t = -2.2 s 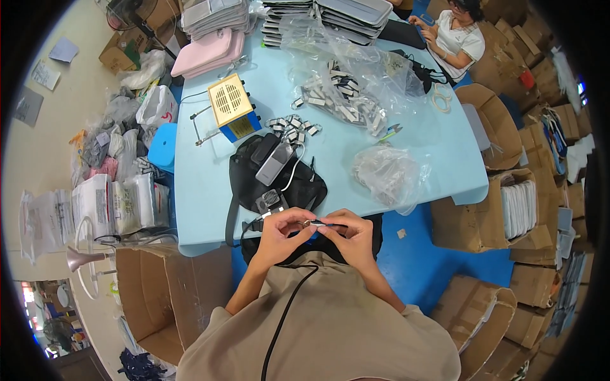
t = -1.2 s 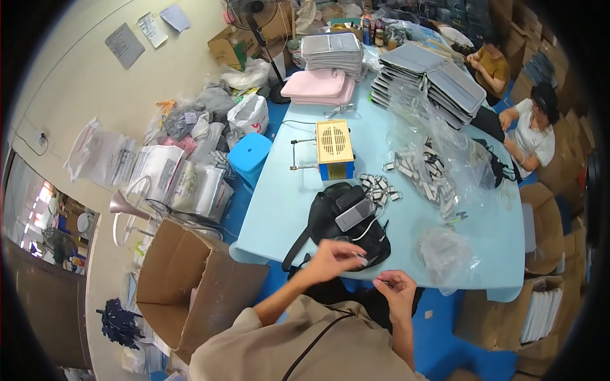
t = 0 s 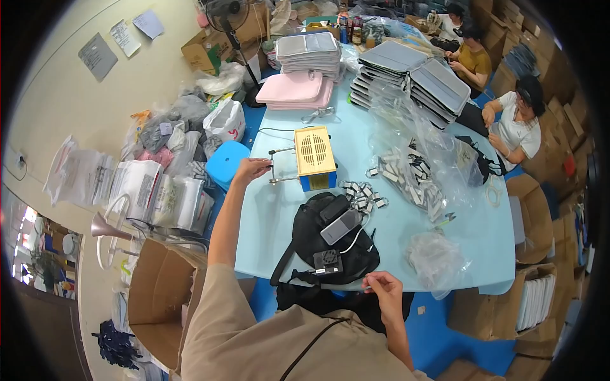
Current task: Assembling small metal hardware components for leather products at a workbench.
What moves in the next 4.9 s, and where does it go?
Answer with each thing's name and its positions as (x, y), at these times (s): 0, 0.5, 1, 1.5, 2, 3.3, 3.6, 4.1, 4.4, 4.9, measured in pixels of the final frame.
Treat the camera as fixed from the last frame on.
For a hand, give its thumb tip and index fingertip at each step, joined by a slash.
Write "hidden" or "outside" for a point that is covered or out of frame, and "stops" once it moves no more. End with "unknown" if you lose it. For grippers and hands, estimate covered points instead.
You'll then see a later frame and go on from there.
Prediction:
small black and white leather strap: (270, 167) (269, 164) (268, 165) (268, 166) (270, 164) (338, 260) (338, 265) (340, 266) (341, 269) (338, 273)
left hand: (269, 162)/(268, 162) (268, 163)/(267, 161) (267, 164)/(267, 161) (267, 164)/(266, 161) (267, 163)/(267, 161) (332, 265)/(331, 253) (334, 269)/(333, 258) (340, 271)/(338, 261) (342, 272)/(338, 264) (345, 277)/(343, 270)
right hand: (370, 277)/(367, 277) (371, 278)/(368, 278) (369, 277)/(366, 277) (370, 276)/(367, 276) (370, 276)/(368, 276) (341, 276)/(354, 261) (343, 276)/(354, 264) (346, 277)/(357, 267) (346, 277)/(357, 269) (347, 282)/(360, 276)

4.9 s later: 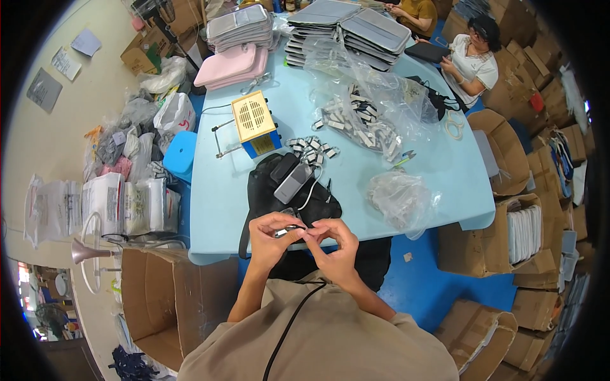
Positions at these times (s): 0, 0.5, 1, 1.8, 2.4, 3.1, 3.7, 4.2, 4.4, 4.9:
small black and white leather strap: (294, 228) (318, 221) (318, 134) hidden hidden hidden hidden hidden hidden hidden
small black and white leather strap: hidden hidden hidden hidden (343, 213) (332, 231) (339, 240) (340, 244) (340, 245) (337, 239)
small metal ring: hidden hidden hidden hidden (396, 222) (346, 236) (341, 237) (332, 239) stops
left hand: (302, 230)/(298, 223) (321, 222)/(320, 211) (323, 136)/(321, 129) (353, 98)/(350, 96) (338, 212)/(335, 210) (324, 229)/(323, 222) (332, 239)/(335, 233) (334, 247)/(335, 231) (338, 249)/(341, 230) (331, 243)/(336, 233)
right hand: (304, 235)/(316, 226) (329, 230)/(337, 223) (404, 206)/(408, 204) (382, 197)/(381, 194) (401, 225)/(398, 224) (350, 232)/(346, 228) (349, 237)/(347, 231) (344, 246)/(341, 234) (347, 247)/(341, 236) (339, 247)/(341, 237)

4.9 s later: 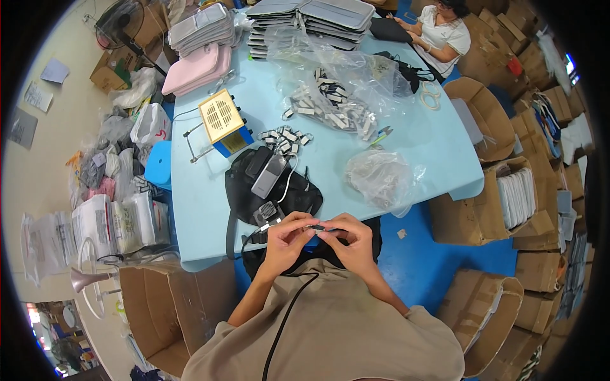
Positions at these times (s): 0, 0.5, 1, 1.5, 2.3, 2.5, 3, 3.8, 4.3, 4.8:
small black and white leather strap: (318, 228) (316, 223) (308, 224) (181, 156) (192, 151) (191, 152) (191, 151) (191, 151) (186, 153) (202, 176)
small metal ring: (310, 228) (307, 223) hidden hidden hidden hidden hidden hidden hidden (192, 179)
left hand: (314, 232)/(317, 221) (317, 231)/(317, 219) (310, 228)/(312, 221) (179, 155)/(179, 155) (189, 148)/(190, 149) (189, 149)/(191, 150) (189, 150)/(191, 150) (188, 150)/(189, 150) (184, 151)/(185, 152) (200, 178)/(198, 170)
right hand: (322, 235)/(322, 225) (323, 229)/(322, 222) (318, 227)/(317, 222) (317, 217)/(316, 219) stops

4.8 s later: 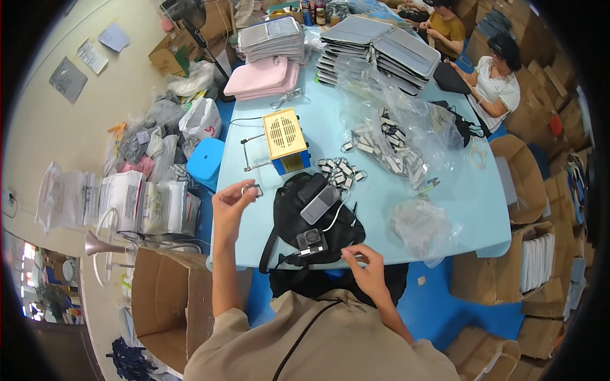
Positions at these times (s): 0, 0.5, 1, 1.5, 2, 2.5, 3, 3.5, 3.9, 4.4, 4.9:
small black and white leather strap: (257, 190) (306, 227) (338, 244) (352, 257) (357, 256) (362, 215) hidden hidden hidden hidden hidden
small metal ring: (246, 190) (293, 224) (330, 244) hidden hidden hidden hidden hidden hidden hidden hidden
small black and white leather strap: hidden hidden hidden hidden hidden hidden hidden hidden (393, 143) (350, 285) (363, 257)
small metal ring: hidden hidden hidden hidden hidden hidden hidden hidden hidden (425, 232) (368, 250)
left hand: (255, 191)/(253, 183) (303, 227)/(303, 215) (336, 249)/(339, 239) (353, 260)/(356, 254) (361, 261)/(363, 254) (364, 213)/(365, 212) (394, 131)/(392, 129) (375, 123)/(373, 122) (394, 139)/(392, 134) (347, 286)/(347, 281) (356, 258)/(357, 251)
right hand: (346, 253)/(344, 251) (322, 245)/(330, 229) (342, 252)/(351, 241) (357, 261)/(363, 255) (364, 261)/(370, 254) (394, 255)/(396, 253) (410, 234)/(415, 224) (401, 225)/(403, 219) (405, 220)/(407, 216) (421, 229)/(421, 227) (379, 252)/(372, 250)

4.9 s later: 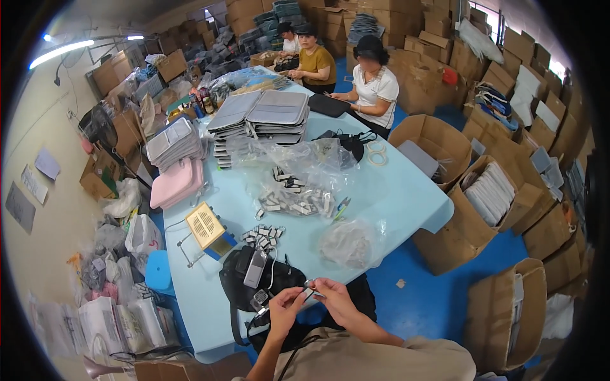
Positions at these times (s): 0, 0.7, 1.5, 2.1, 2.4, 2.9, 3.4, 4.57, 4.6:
small black and white leather strap: (310, 291) (302, 296) (304, 299) (307, 296) (309, 302) (300, 301) (298, 312) (300, 298) (299, 298)
small metal ring: (310, 284) (306, 289) (308, 299) (308, 294) (303, 303) (294, 304) hidden hidden hidden
left hand: (304, 295)/(303, 289) (301, 297)/(299, 293) (302, 300)/(301, 294) (291, 300)/(302, 293) (313, 309)/(308, 292) (304, 305)/(298, 299) (305, 317)/(297, 310) (303, 303)/(300, 295) (303, 302)/(300, 294)
right hand: (320, 281)/(314, 283) (314, 286)/(311, 288) (312, 293)/(307, 290) (313, 295)/(313, 290) (311, 303)/(310, 299) (307, 304)/(302, 298) (305, 311)/(300, 307) (308, 299)/(305, 294) (308, 298)/(305, 293)

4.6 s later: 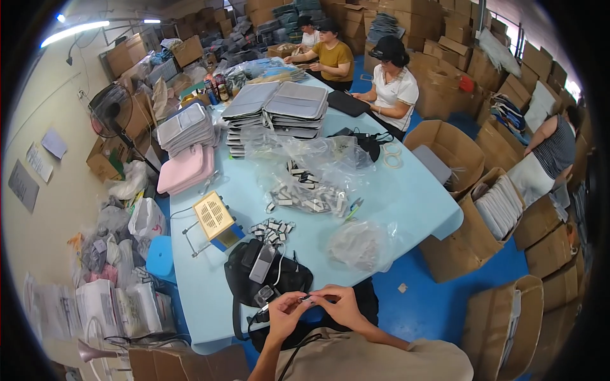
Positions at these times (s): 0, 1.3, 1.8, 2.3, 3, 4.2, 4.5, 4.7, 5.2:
small black and white leather strap: (305, 298) (192, 253) (186, 244) (191, 245) (190, 246) (190, 247) (191, 246) (180, 248) (199, 270)
left hand: (308, 303)/(306, 294) (190, 254)/(189, 253) (184, 242)/(186, 244) (188, 243)/(190, 244) (188, 244)/(189, 245) (187, 245)/(188, 245) (188, 244)/(189, 243) (178, 246)/(176, 248) (197, 272)/(195, 266)
right hand: (314, 299)/(312, 294) (307, 298)/(306, 295) (306, 294)/(305, 292) (307, 295)/(305, 294) (307, 295)/(305, 293) (308, 296)/(306, 294) (308, 295)/(306, 293) (307, 295)/(306, 293) (295, 301)/(292, 298)

